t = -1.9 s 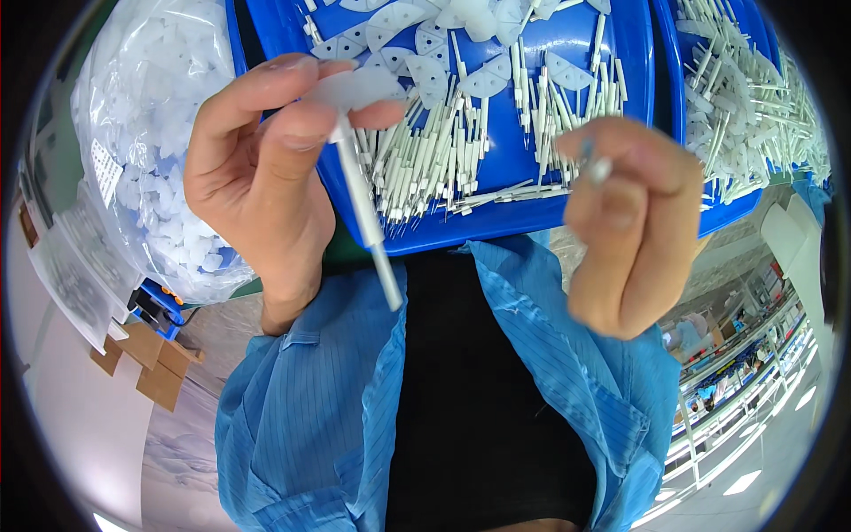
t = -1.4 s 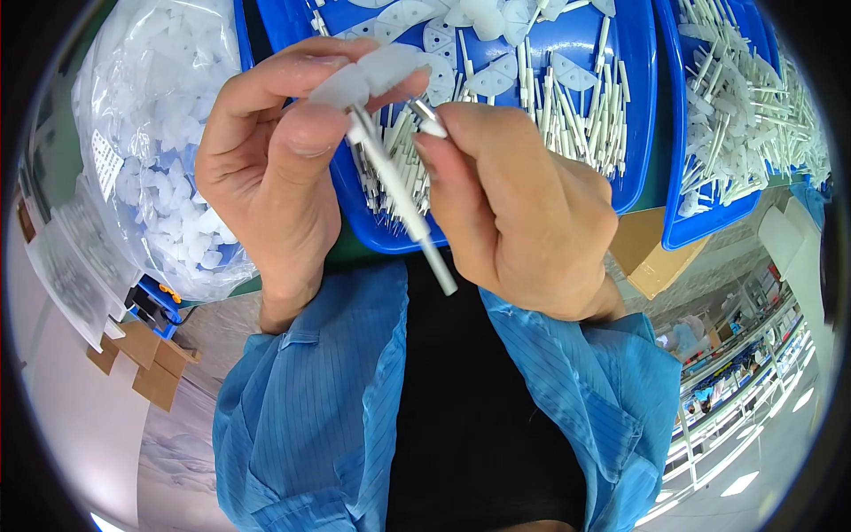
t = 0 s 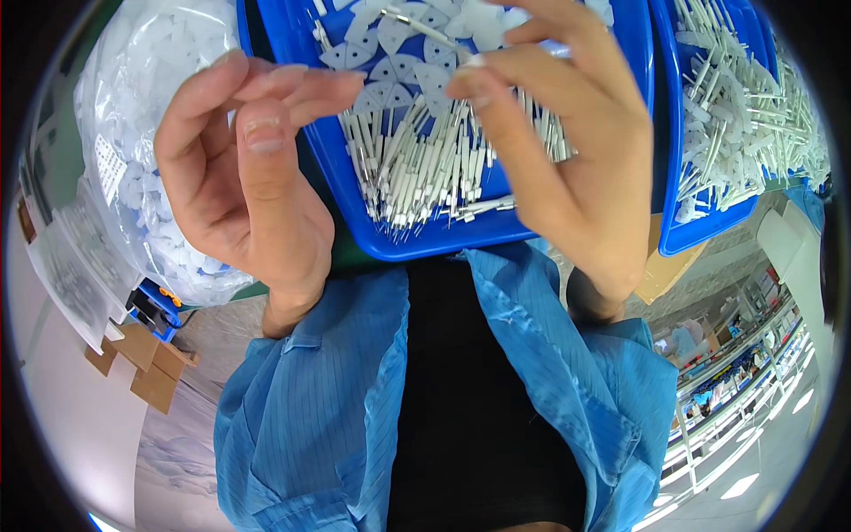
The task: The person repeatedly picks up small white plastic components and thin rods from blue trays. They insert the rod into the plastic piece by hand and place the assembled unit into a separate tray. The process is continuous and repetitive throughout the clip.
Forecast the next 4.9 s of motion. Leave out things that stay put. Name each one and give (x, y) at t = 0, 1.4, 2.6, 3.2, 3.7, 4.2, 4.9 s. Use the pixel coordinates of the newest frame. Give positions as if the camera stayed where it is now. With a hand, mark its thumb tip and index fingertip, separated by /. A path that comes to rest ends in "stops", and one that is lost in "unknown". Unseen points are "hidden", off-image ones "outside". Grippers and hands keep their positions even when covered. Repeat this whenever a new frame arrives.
white half-round plastic piece with rod fitted: hidden (415, 54) (395, 83) (402, 85) (433, 110) (417, 130) (459, 176)
thin white rod with metal tip: (471, 64) hidden (427, 134) (445, 134) (469, 134) (450, 148) hidden
left hand: (243, 131)/(229, 54) (378, 94)/(364, 63) (337, 110)/(342, 56) (352, 114)/(356, 65) (407, 154)/(374, 98) (411, 196)/(366, 114) (445, 244)/(416, 138)
right hand: (479, 85)/(486, 69) (415, 148)/(407, 125) (439, 160)/(428, 130) (450, 160)/(444, 149) (467, 161)/(464, 144) (447, 170)/(438, 171) (431, 213)/(452, 163)

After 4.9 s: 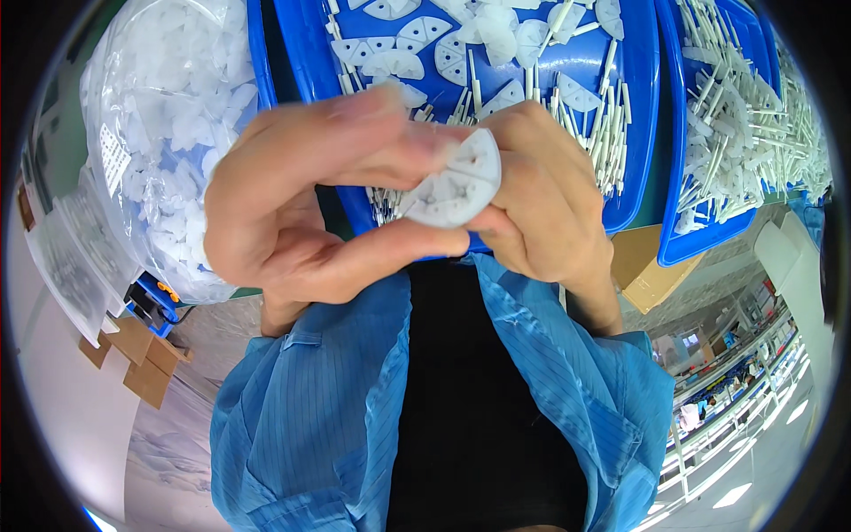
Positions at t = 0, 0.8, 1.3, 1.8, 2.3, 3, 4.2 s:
white half-round plastic piece with rod fitted: (459, 184) (454, 191) (487, 211) (429, 146) (430, 120) (426, 118) (422, 161)
thin white rod with metal tip: hidden hidden hidden (430, 242) (433, 220) (444, 211) (431, 244)
thin white rod with metal tip: hidden hidden hidden (524, 142) (489, 153) (494, 172) (449, 177)
left hand: (444, 250)/(420, 146) (450, 252)/(427, 164) (459, 246)/(447, 208) (392, 184)/(373, 102) (385, 147)/(382, 87) (379, 148)/(379, 86) (427, 216)/(385, 136)
right hand: (431, 219)/(453, 171) (447, 232)/(468, 178) (515, 190)/(485, 184) (567, 140)/(561, 118) (494, 190)/(489, 163) (471, 166)/(474, 157) (427, 190)/(441, 149)

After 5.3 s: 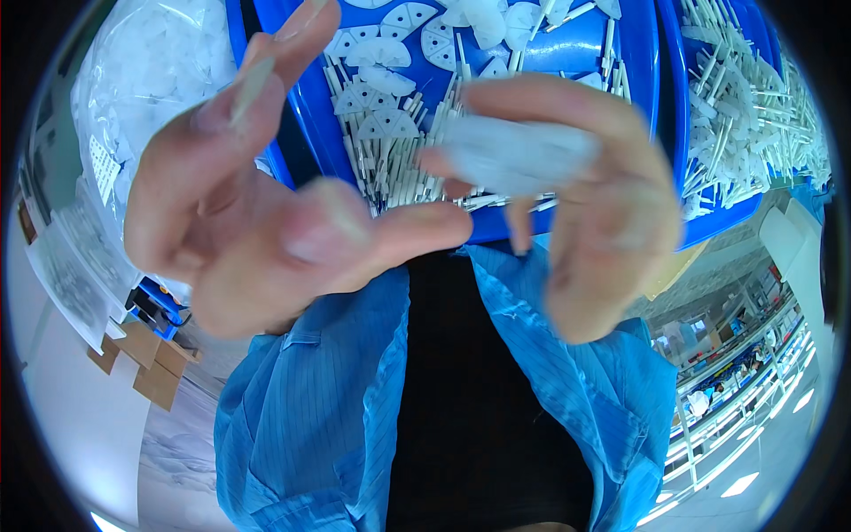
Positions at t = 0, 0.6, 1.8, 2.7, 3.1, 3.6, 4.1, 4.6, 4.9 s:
white half-round plastic piece: hidden hidden (486, 70) (499, 69) (491, 78) (510, 96) (521, 135) (513, 205) (508, 151)
thin white rod with metal tip: hidden hidden (637, 163) (523, 114) (519, 109) (542, 132) (541, 167) (537, 234) (521, 180)
left hand: (412, 211)/(313, 183) (480, 140)/(477, 85) (468, 100)/(437, 4) (464, 99)/(459, 44) (467, 111)/(460, 54) (479, 138)/(463, 69) (518, 177)/(453, 113) (495, 244)/(456, 185) (470, 183)/(440, 101)
right hand: (691, 186)/(527, 79) (824, 257)/(810, 230) (601, 137)/(640, 90) (543, 125)/(512, 122) (520, 131)/(517, 126) (537, 150)/(532, 156) (539, 189)/(523, 193) (486, 261)/(516, 215) (486, 208)/(495, 183)

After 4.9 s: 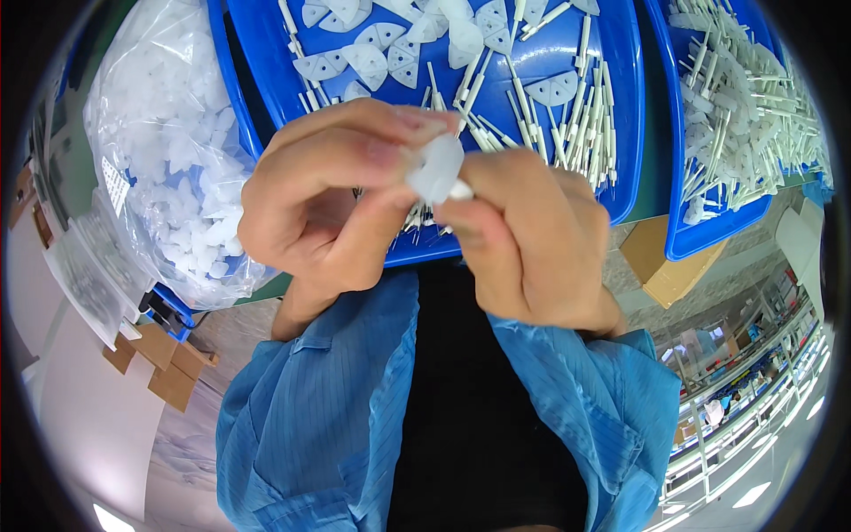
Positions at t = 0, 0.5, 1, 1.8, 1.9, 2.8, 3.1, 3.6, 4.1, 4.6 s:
white half-round plastic piece: (436, 168) (433, 147) (429, 159) (420, 163) (420, 164) (431, 159) (421, 154) (418, 155) (444, 159) (389, 143)
thin white rod with metal tip: (460, 192) hidden hidden hidden hidden hidden hidden hidden hidden (420, 168)
left hand: (410, 199)/(362, 135) (459, 227)/(419, 171) (440, 218)/(421, 212) (439, 215)/(400, 150) (443, 218)/(398, 140) (441, 208)/(419, 207) (434, 205)/(428, 199) (442, 217)/(372, 151) (449, 205)/(382, 136) (417, 209)/(357, 131)
right hand: (426, 220)/(435, 197) (451, 205)/(449, 168) (470, 209)/(458, 166) (433, 211)/(437, 161) (436, 208)/(439, 156) (434, 200)/(441, 161) (442, 191)/(431, 154) (442, 227)/(440, 153) (452, 191)/(453, 160) (443, 202)/(421, 155)

